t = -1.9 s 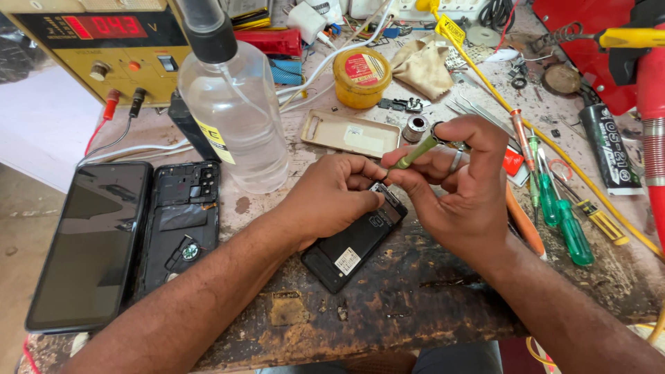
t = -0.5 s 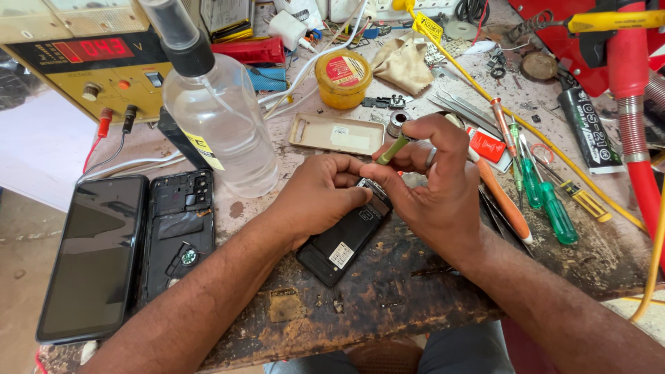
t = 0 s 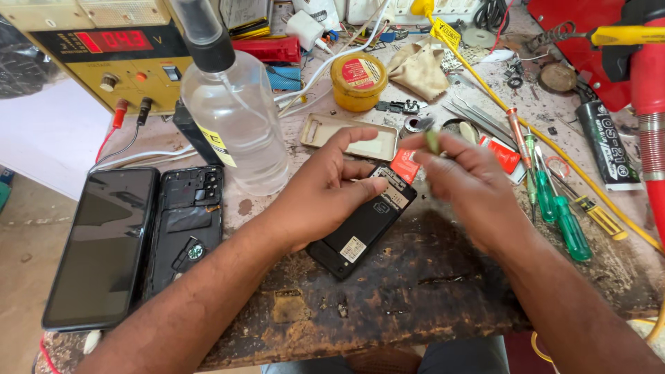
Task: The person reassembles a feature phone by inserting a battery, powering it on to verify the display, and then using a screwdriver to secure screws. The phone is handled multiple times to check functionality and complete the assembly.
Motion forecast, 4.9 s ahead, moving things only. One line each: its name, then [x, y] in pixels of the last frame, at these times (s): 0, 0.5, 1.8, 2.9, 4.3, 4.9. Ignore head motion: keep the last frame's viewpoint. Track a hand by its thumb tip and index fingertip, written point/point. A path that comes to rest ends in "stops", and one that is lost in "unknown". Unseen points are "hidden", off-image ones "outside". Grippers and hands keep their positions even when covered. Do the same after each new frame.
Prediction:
black and gold feature phone: [364, 223] [382, 153] [377, 140] [391, 146] [402, 163] [421, 165]
light green precision screwdriver: [432, 142] [459, 127] [493, 137] stops
red phone battery: [405, 165] [405, 165] [405, 145] [392, 149] [400, 174] hidden
left hand: [381, 186]/[381, 137] [364, 171]/[363, 149] [353, 143]/[369, 113] [383, 156]/[392, 122] [393, 174]/[397, 156] [380, 203]/[420, 144]
right hand: [417, 155]/[400, 143] [447, 142]/[443, 138] [413, 164]/[420, 136] [398, 190]/[395, 156] [399, 202]/[439, 175] [444, 157]/[453, 125]

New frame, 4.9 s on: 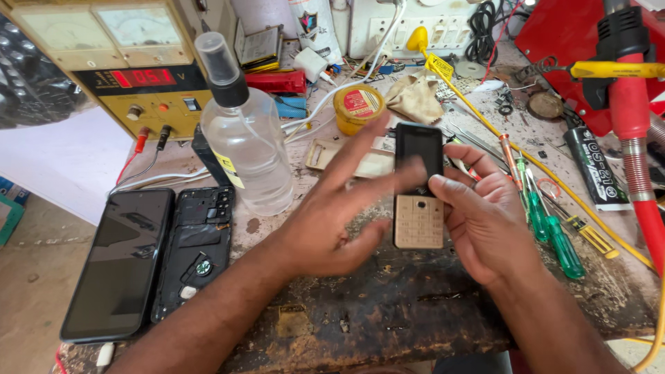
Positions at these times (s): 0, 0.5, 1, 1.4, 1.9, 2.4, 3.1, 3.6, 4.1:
black and gold feature phone: [419, 187] [423, 176] [423, 175] [420, 170] [419, 170] [415, 173] stops
left hand: [379, 223]/[415, 168] [408, 246]/[407, 140] [399, 243]/[405, 142] [398, 243]/[401, 138] stops
right hand: [439, 180]/[448, 149] [441, 178]/[458, 138] [440, 175]/[434, 154] [437, 203]/[429, 150] [433, 203]/[426, 152] [430, 203]/[420, 157] stops

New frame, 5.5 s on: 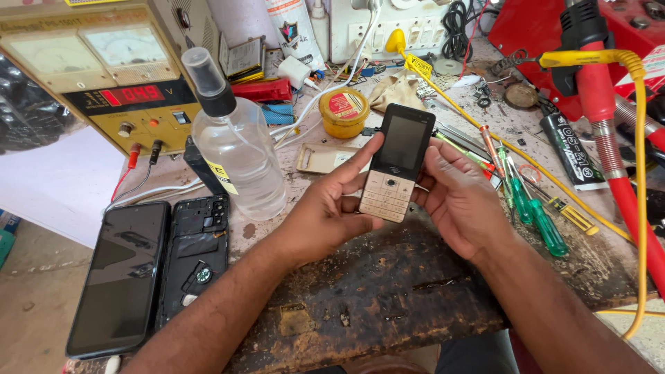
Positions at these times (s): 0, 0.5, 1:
black and gold feature phone: [396, 163] [363, 173] [351, 162]
red phone battery: hidden [375, 187] [405, 182]
left hand: [376, 228]/[377, 133] [377, 206]/[355, 160] [388, 204]/[344, 142]
right hand: [433, 148]/[411, 140] [387, 187]/[385, 173] [441, 148]/[445, 136]

